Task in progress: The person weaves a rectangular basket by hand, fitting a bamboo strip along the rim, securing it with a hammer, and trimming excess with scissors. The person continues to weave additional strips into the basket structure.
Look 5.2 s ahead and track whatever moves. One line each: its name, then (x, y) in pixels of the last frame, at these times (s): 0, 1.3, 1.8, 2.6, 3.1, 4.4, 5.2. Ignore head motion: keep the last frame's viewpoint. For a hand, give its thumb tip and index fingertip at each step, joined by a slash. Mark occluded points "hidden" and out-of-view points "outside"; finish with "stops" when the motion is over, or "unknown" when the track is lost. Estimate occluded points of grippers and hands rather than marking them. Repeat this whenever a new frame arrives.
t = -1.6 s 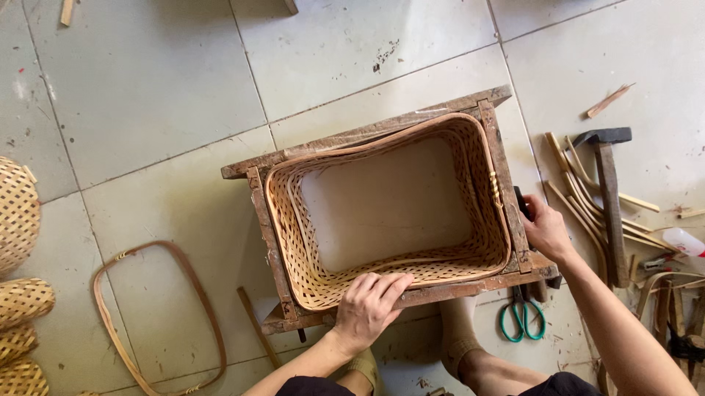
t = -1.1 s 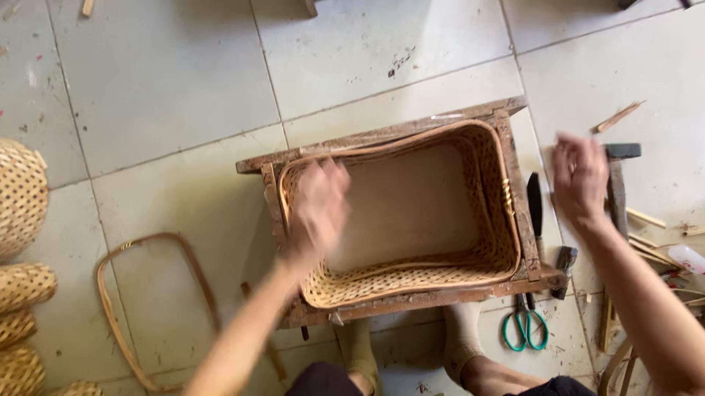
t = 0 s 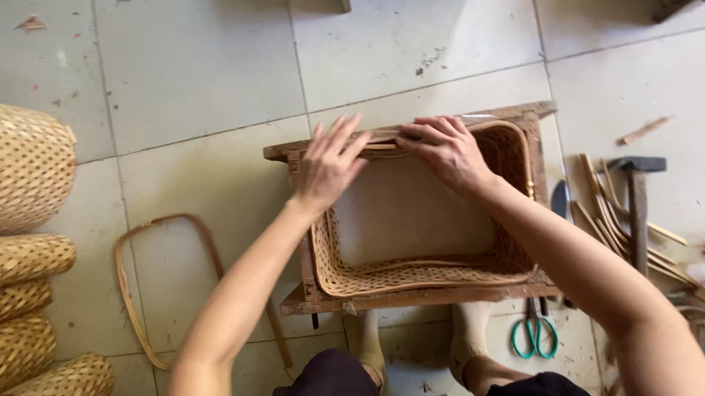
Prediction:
woven basket in wooden frame: (419, 211) (419, 202) (401, 184) (363, 159) (340, 179) (377, 174) (379, 185)
left hand: (364, 157)/(366, 134) (437, 349)/(447, 324) (377, 278)/(378, 292) (310, 192)/(264, 171) (286, 229)/(246, 195) (280, 184)/(246, 148) (317, 133)/(362, 112)
right hand: (416, 153)/(399, 137) (504, 127)/(514, 87) (495, 120)/(517, 81) (477, 240)/(488, 219) (451, 272)/(446, 257) (440, 244)/(435, 206) (440, 269)/(448, 238)

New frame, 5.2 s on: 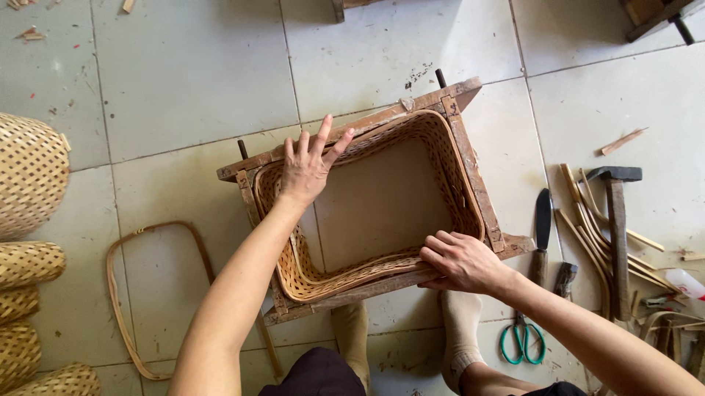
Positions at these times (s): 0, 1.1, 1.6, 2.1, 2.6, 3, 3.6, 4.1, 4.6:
woven basket in wooden frame: (369, 204) (409, 183) (418, 193) (424, 232) stops
green-handled scissors: (521, 331) (521, 331) (521, 331) (521, 331) (521, 331) (521, 331) (537, 341) (611, 310) (522, 183)
short dark metal tool: (564, 282) (564, 282) (564, 282) (564, 282) (564, 282) (584, 294) stops
left hand: (312, 154)/(350, 134) (347, 152)/(338, 109) (343, 173)/(334, 140) (384, 199)/(378, 147) (403, 149)/(430, 116) (403, 146)/(437, 122) (403, 144)/(436, 121) (432, 159)/(463, 140) (438, 161)/(469, 144)
right hand: (423, 285)/(431, 255) (489, 244)/(481, 210) (503, 234)/(497, 201) (569, 283)/(581, 265) (553, 331)/(553, 318) (568, 314)/(584, 304) (530, 364)/(546, 350) (585, 305)/(598, 303) (513, 197)/(548, 173)

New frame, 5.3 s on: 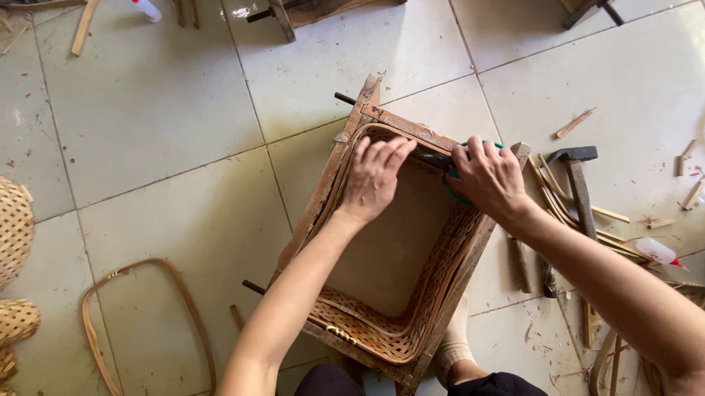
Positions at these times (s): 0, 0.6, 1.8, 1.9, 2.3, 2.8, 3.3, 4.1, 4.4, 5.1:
green-handled scissors: (454, 168) (452, 162) (444, 166) (440, 165) (445, 163) (444, 162) (434, 158) (429, 156) (431, 159) (422, 154)
left hand: (390, 161)/(408, 139) (346, 161)/(366, 126) (349, 157)/(395, 135) (350, 158)/(397, 137) (354, 160)/(398, 140) (355, 161)/(396, 140) (358, 156)/(376, 122) (356, 150)/(369, 126) (356, 153)/(365, 131) (349, 155)/(373, 125)
right hand: (449, 178)/(466, 147) (447, 171)/(472, 148) (442, 178)/(457, 148) (440, 176)/(453, 148) (442, 176)/(458, 148) (442, 178)/(456, 148) (433, 166)/(444, 140) (435, 152)/(439, 139) (428, 169)/(442, 144) (430, 147)/(431, 138)

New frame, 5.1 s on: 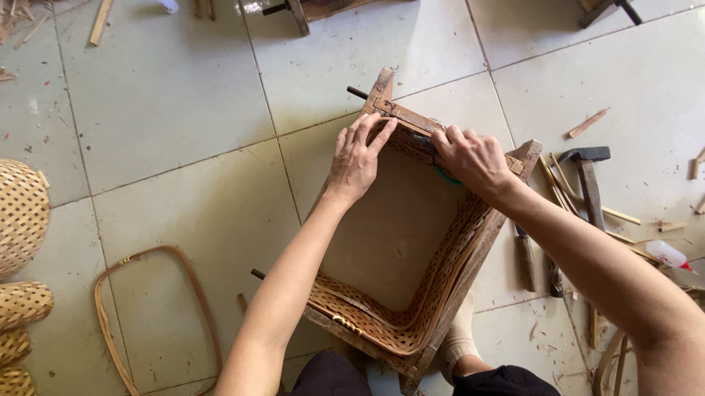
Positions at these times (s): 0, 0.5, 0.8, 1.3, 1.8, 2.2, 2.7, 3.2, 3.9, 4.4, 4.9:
green-handled scissors: (437, 151) (443, 156) (450, 159) (434, 149) (433, 148) (428, 146) (429, 147) (431, 141) (441, 151) (432, 139) (431, 144)
left hand: (366, 148)/(391, 118) (370, 147)/(390, 122) (368, 147)/(391, 124) (370, 147)/(385, 127) (365, 146)/(372, 121) (365, 146)/(374, 122) (368, 148)/(380, 122) (367, 149)/(381, 119) (368, 144)/(378, 120) (371, 132)/(378, 118) (366, 136)/(367, 119)
right hand: (446, 143)/(448, 134) (435, 175)/(457, 137) (445, 173)/(463, 137) (432, 160)/(447, 133) (432, 157)/(445, 131) (430, 147)/(440, 126) (427, 160)/(440, 125) (430, 144)/(446, 121) (437, 162)/(455, 134) (432, 148)/(438, 114) (427, 153)/(435, 119)

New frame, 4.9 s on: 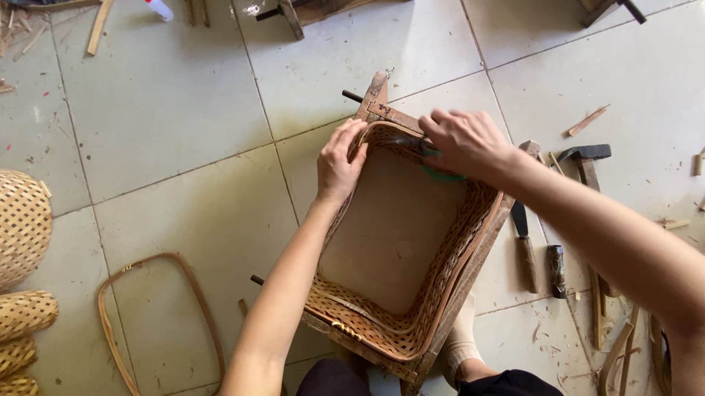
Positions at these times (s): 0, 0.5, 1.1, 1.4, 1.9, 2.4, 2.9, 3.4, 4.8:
green-handled scissors: (428, 150) (428, 164) (433, 208) (409, 187) (378, 152) (376, 154) (379, 154) (390, 154) (435, 149)
left hand: (362, 142)/(363, 125) (369, 191)/(355, 161) (394, 216)/(363, 179) (388, 214)/(363, 177) (388, 215)/(365, 176) (389, 215)/(366, 177) (375, 203)/(361, 166) (374, 156)/(366, 133) (371, 152)/(373, 144)
right hand: (424, 159)/(432, 124) (419, 173)/(442, 148) (423, 208)/(428, 202) (397, 193)/(407, 179) (365, 154)/(384, 147) (361, 156)/(379, 150) (374, 160)/(384, 149) (389, 162)/(395, 148) (417, 151)/(446, 146)

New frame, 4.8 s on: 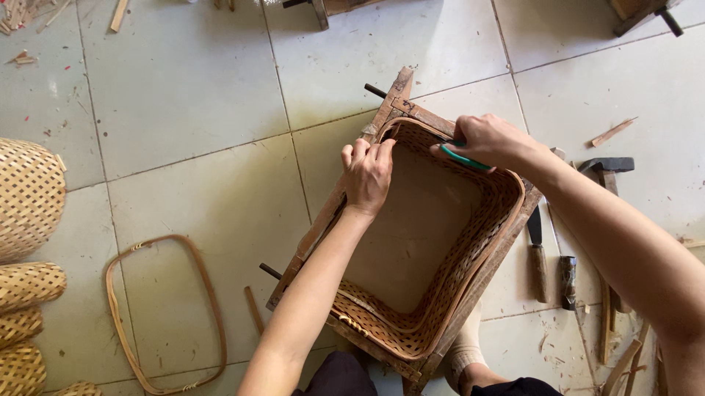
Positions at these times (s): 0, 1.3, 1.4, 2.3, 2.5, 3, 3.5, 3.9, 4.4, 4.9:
green-handled scissors: (454, 150) (444, 124) (441, 121) (434, 119) (435, 115) (432, 111) (428, 116) (426, 104) (418, 108) (420, 116)
left hand: (387, 149)/(390, 140) (387, 144)/(394, 120) (387, 144)/(395, 121) (389, 144)/(387, 127) (387, 146)/(386, 134) (384, 151)/(386, 138) (384, 152)/(385, 131) (387, 154)/(390, 139) (386, 155)/(389, 144) (378, 160)/(370, 144)
right hand: (434, 151)/(465, 147) (445, 131)/(452, 102) (450, 106)/(449, 95) (434, 101)/(452, 92) (432, 100)/(455, 93) (430, 101)/(446, 87) (427, 105)/(446, 94) (444, 96)/(441, 80) (436, 96)/(416, 91) (417, 102)/(421, 96)

